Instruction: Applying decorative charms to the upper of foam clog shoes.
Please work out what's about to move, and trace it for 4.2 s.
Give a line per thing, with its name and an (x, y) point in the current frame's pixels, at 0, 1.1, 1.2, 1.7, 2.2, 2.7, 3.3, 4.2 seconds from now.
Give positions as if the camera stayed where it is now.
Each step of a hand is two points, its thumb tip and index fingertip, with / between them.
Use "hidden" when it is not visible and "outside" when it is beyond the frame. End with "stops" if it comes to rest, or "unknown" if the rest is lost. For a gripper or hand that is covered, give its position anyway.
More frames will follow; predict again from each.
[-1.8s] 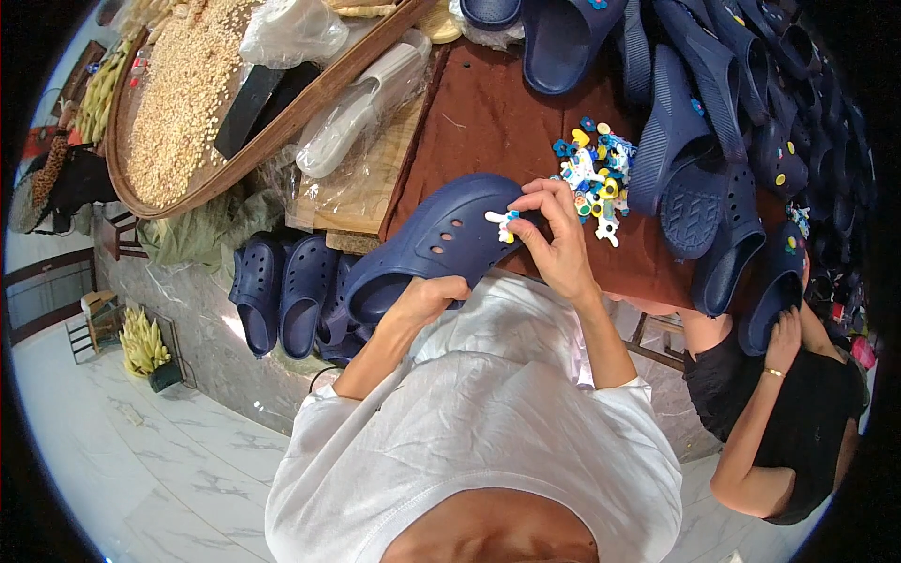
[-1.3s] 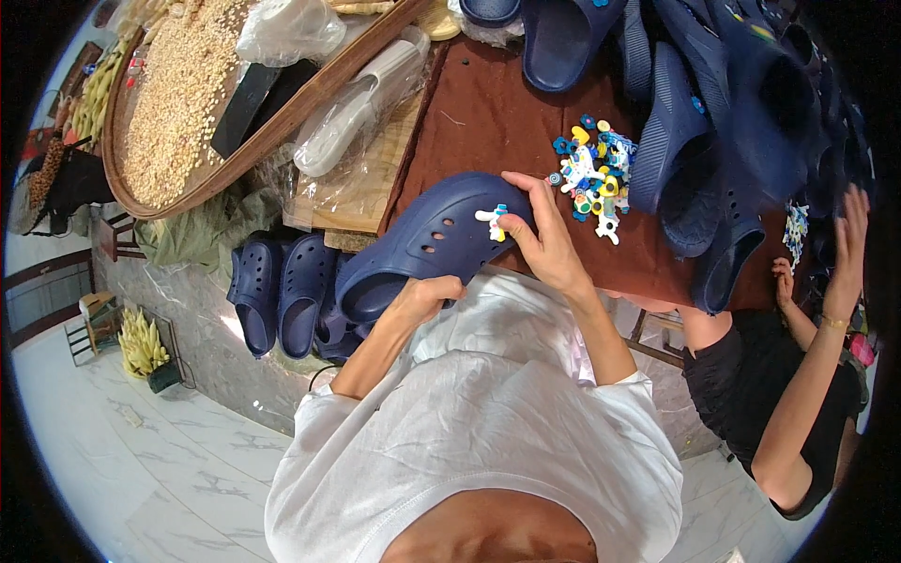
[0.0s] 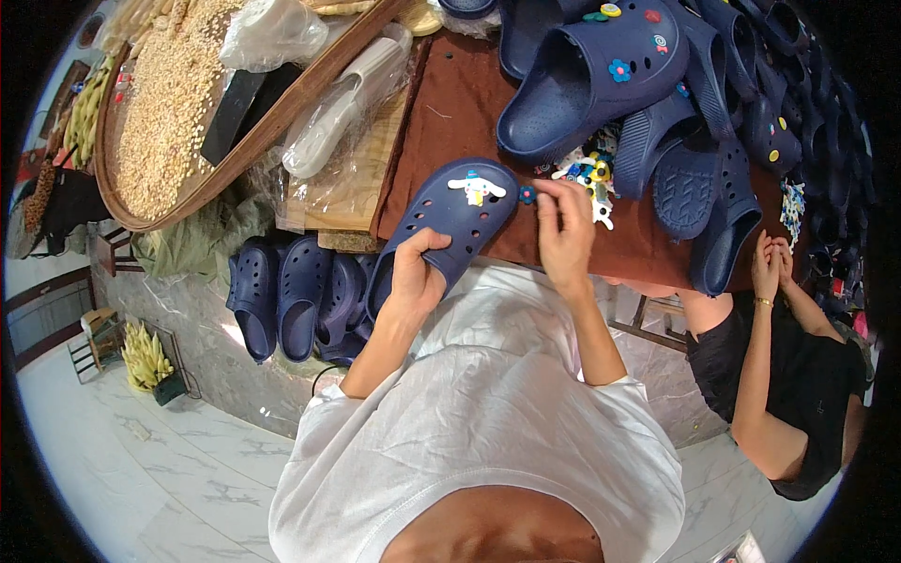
white cartoon dog charm: (476, 186) (474, 177) (474, 176) (476, 179) (486, 198) (474, 189) (469, 184) (448, 176)
round green and orange charm: hidden (489, 212) (487, 211) (479, 213) (489, 229) (488, 225) (478, 243) (562, 214)
left hand: (442, 237)/(454, 207) (438, 213)/(456, 199) (443, 214)/(459, 202) (461, 236)/(461, 215) (475, 263)/(470, 244) (468, 249)/(460, 225) (462, 248)/(455, 225) (453, 241)/(443, 217)
right hand: (541, 196)/(541, 184) (491, 223)/(494, 201) (490, 221)/(495, 201) (490, 219)/(490, 202) (499, 229)/(499, 220) (496, 230)/(496, 219) (488, 243)/(489, 239) (517, 228)/(526, 213)

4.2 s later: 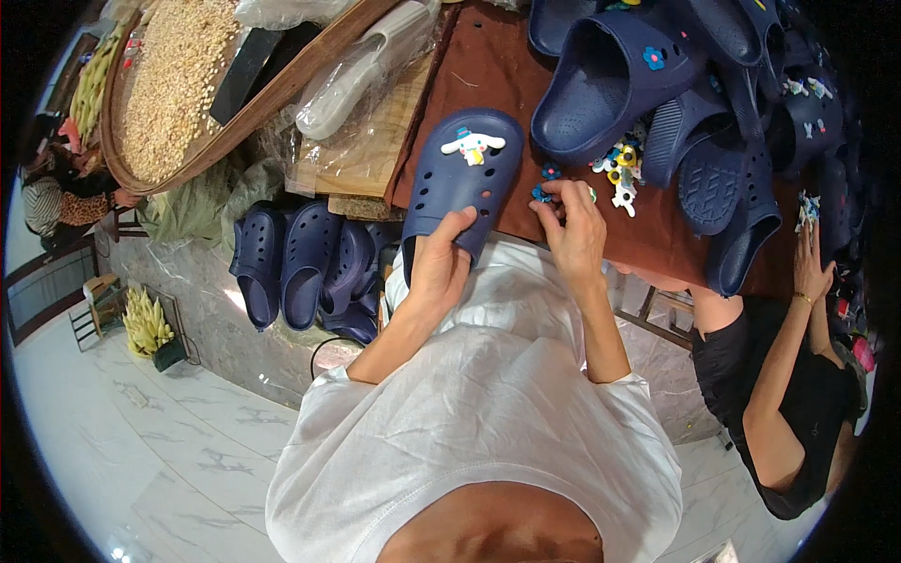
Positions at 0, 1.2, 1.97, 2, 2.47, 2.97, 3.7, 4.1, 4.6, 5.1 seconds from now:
navy foam clog: (460, 190) (462, 206) (464, 209) (461, 208) (452, 203) (460, 197) (461, 195) (458, 186) (454, 182) (446, 172)
white cartoon dog charm: (472, 145) (500, 165) (491, 170) (488, 168) (477, 167) (483, 151) (481, 152) (480, 149) (477, 147) (463, 127)
round green and orange charm: (591, 194) (591, 194) (591, 194) (591, 194) (591, 194) (557, 202) (499, 218) (493, 220) (485, 215) (473, 194)
blue flower charm: (541, 194) (506, 193) (501, 198) (500, 196) (493, 194) (496, 180) (497, 179) (494, 179) (492, 179) (479, 153)
left hand: (473, 212)/(463, 187) (489, 227)/(484, 200) (481, 237)/(480, 217) (479, 237)/(477, 216) (472, 235)/(466, 208) (473, 217)/(469, 198) (493, 223)/(487, 203) (492, 222)/(476, 195) (479, 212)/(467, 196) (475, 192)/(455, 167)
right hand: (538, 205)/(548, 190) (513, 189)/(516, 180) (506, 195)/(525, 177) (504, 195)/(522, 178) (497, 204)/(511, 190) (582, 201)/(586, 187) (514, 236)/(512, 229) (504, 229)/(509, 217) (489, 223)/(491, 209) (551, 191)/(574, 170)

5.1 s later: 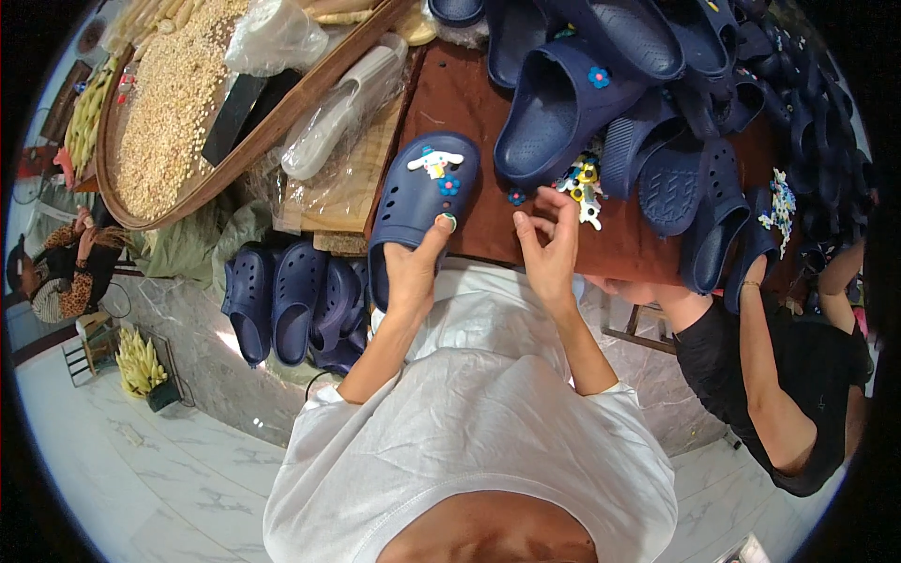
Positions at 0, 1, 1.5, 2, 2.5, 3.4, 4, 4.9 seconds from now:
navy foam clog: (421, 204) (423, 202) (428, 200) (424, 205) (427, 210) (419, 231) (426, 223) (430, 212)
white cartoon dog charm: (590, 211) (590, 211) (590, 209) (589, 207) (591, 210) (454, 223) (448, 224) (430, 217)
left hand: (448, 221)/(429, 199) (404, 217)/(414, 200) (391, 210)/(416, 192) (382, 213)/(408, 190) (391, 220)/(406, 201) (461, 231)/(458, 212) (457, 223)/(455, 208) (435, 210)/(439, 202)
right hand: (519, 215)/(540, 193) (526, 149)/(588, 127) (563, 204)/(566, 177) (588, 228)/(592, 210) (584, 218)/(599, 207) (467, 209)/(468, 197) (468, 227)/(457, 203) (457, 221)/(444, 202)

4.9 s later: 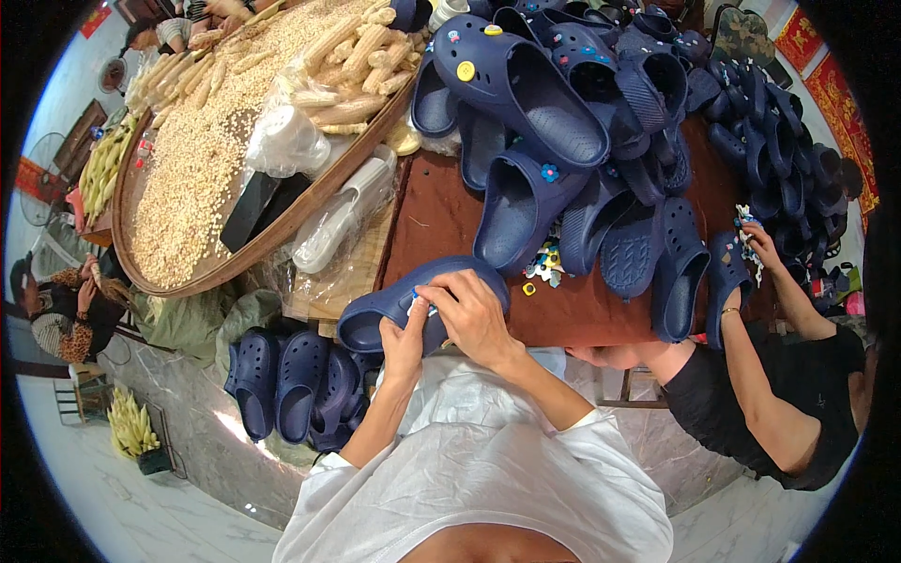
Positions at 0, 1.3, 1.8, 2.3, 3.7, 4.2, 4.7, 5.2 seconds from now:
navy foam clog: (418, 301) (402, 107) hidden hidden hidden hidden hidden hidden
white cartoon dog charm: (418, 305) (358, 74) hidden hidden hidden hidden hidden hidden
navy foam clog: (298, 383) hidden hidden hidden (289, 366) (429, 297) (425, 288) (433, 291)
blue flower charm: (492, 285) (492, 285) (492, 285) (492, 285) (501, 289) (492, 286) (495, 260) (506, 241)
left hand: (423, 300)/(426, 294) (296, 100)/(346, 89) outside (265, 96)/(290, 55) (265, 397)/(271, 381) (389, 325)/(403, 308) (383, 315)/(394, 296) (407, 295)/(425, 290)
right hand: (441, 308)/(429, 292) (519, 298)/(514, 289) (511, 300)/(505, 290) (519, 295)/(508, 288) (502, 293)/(510, 286) (495, 288)/(502, 280) (500, 262)/(506, 257) (509, 244)/(518, 238)

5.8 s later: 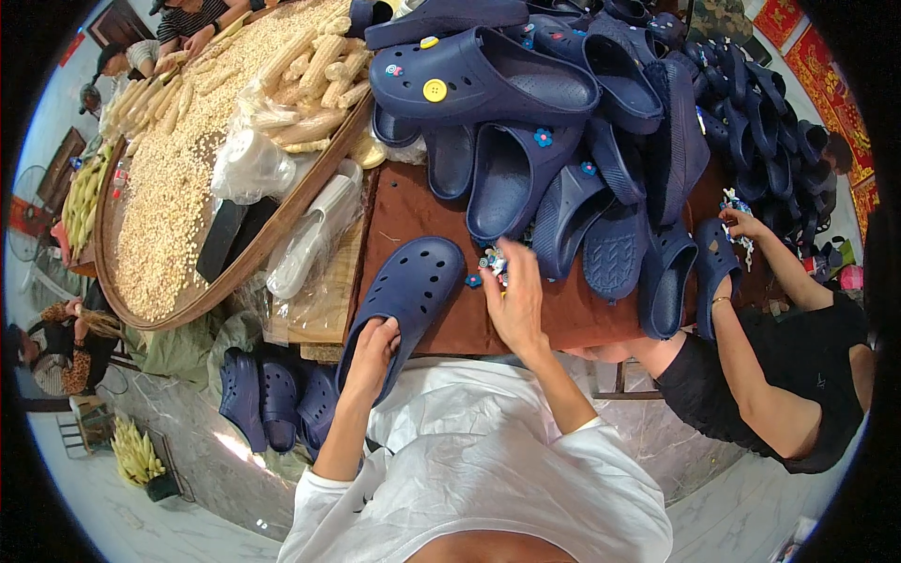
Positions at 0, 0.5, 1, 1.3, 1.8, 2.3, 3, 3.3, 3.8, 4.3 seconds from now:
navy foam clog: (405, 303) (407, 304) (406, 301) (405, 308) (405, 322) (404, 338) (408, 349) (411, 352) (407, 349) (400, 346)
blue flower charm: (473, 280) (473, 280) (473, 280) (472, 285) (456, 290) (455, 300) (458, 329) (451, 327) (445, 318) (447, 316)
navy clog with blue flower charm: (518, 176) (511, 178) (477, 205) stops
left hand: (391, 317)/(402, 314) (401, 310)/(412, 297) (393, 301)/(405, 279) (399, 324)/(407, 297) (414, 344)/(419, 325) (408, 352)/(416, 331) (413, 387)/(416, 374) (401, 379)/(410, 353) (401, 371)/(408, 349) (401, 364)/(405, 354)
right hand: (487, 273)/(505, 239) (525, 198)/(548, 157) (499, 259)/(495, 241) (475, 291)/(477, 274) (456, 298)/(461, 279) (457, 305)/(462, 284) (455, 330)/(461, 291) (462, 327)/(467, 299) (492, 280)/(504, 257) (493, 280)/(493, 274)

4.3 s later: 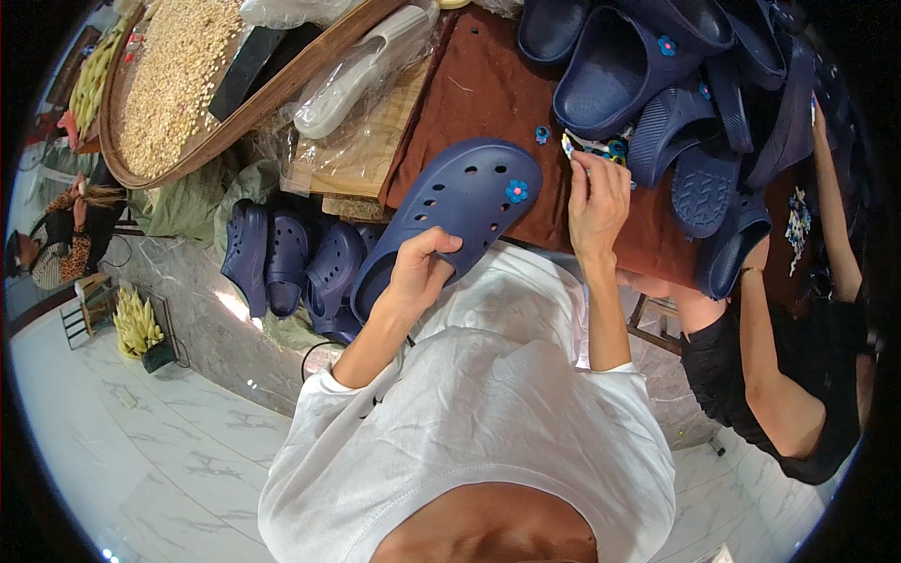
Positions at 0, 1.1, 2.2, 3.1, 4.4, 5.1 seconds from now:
navy foam clog: (450, 214) (443, 218) (441, 224) (461, 212) (474, 199) (479, 188)
blue flower charm: (517, 190) (543, 221) (545, 238) (548, 223) (541, 185) (541, 165)
white cartoon dog charm: (574, 145) (513, 185) (535, 207) (517, 179) (495, 154) (494, 144)
small yellow charm: (582, 188) (582, 188) (582, 188) (582, 188) (581, 189) (545, 173)
left hand: (448, 236)/(454, 225) (485, 253)/(491, 226) (491, 277)/(499, 245) (467, 240)/(486, 204) (466, 216)/(468, 191) (487, 221)/(487, 193)
right hand: (576, 165)/(578, 158) (532, 196)/(523, 178) (534, 220)/(545, 157) (534, 190)/(540, 151) (574, 195)/(588, 184) (551, 177)/(551, 167)

